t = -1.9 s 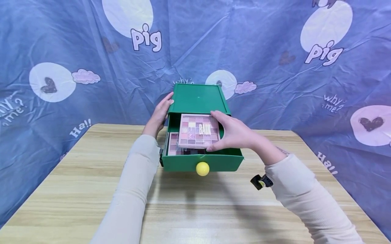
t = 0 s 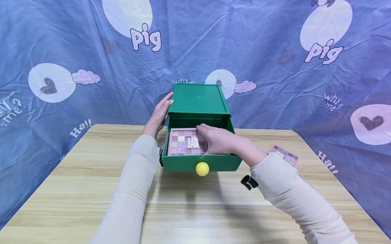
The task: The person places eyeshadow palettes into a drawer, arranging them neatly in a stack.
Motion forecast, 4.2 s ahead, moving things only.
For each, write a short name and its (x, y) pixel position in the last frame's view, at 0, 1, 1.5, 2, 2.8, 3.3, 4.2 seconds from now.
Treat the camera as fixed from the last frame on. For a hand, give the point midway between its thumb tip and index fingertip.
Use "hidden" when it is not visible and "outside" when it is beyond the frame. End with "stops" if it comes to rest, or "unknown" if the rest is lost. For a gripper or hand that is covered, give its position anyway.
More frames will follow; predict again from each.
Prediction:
right hand: (200, 142) (200, 139) (213, 123) (246, 117) (281, 139) (288, 149) (291, 156)

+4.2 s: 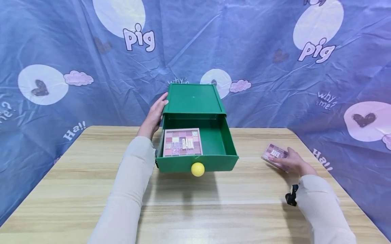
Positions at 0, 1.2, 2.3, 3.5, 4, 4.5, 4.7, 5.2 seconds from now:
pink eyeshadow palette: (277, 156) (277, 155) (271, 154) (262, 131) (257, 117) (246, 115) (239, 115) (220, 117)
right hand: (286, 154) (287, 164) (284, 162) (276, 138) (274, 124) (262, 118) (255, 118) (237, 119)

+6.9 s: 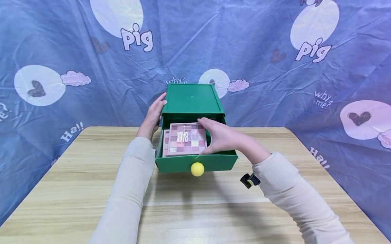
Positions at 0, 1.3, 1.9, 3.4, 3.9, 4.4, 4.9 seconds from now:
right hand: (202, 137) (195, 137) (196, 138) (209, 183) (199, 184) (196, 175) (195, 168)

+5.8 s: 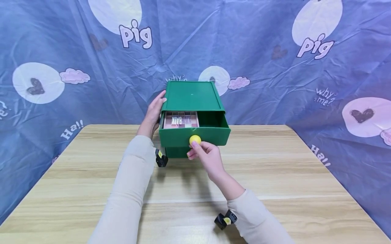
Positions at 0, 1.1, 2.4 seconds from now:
green drawer with yellow knob: (194, 127) (194, 121) (193, 119)
right hand: (194, 145) (193, 130) (193, 126)

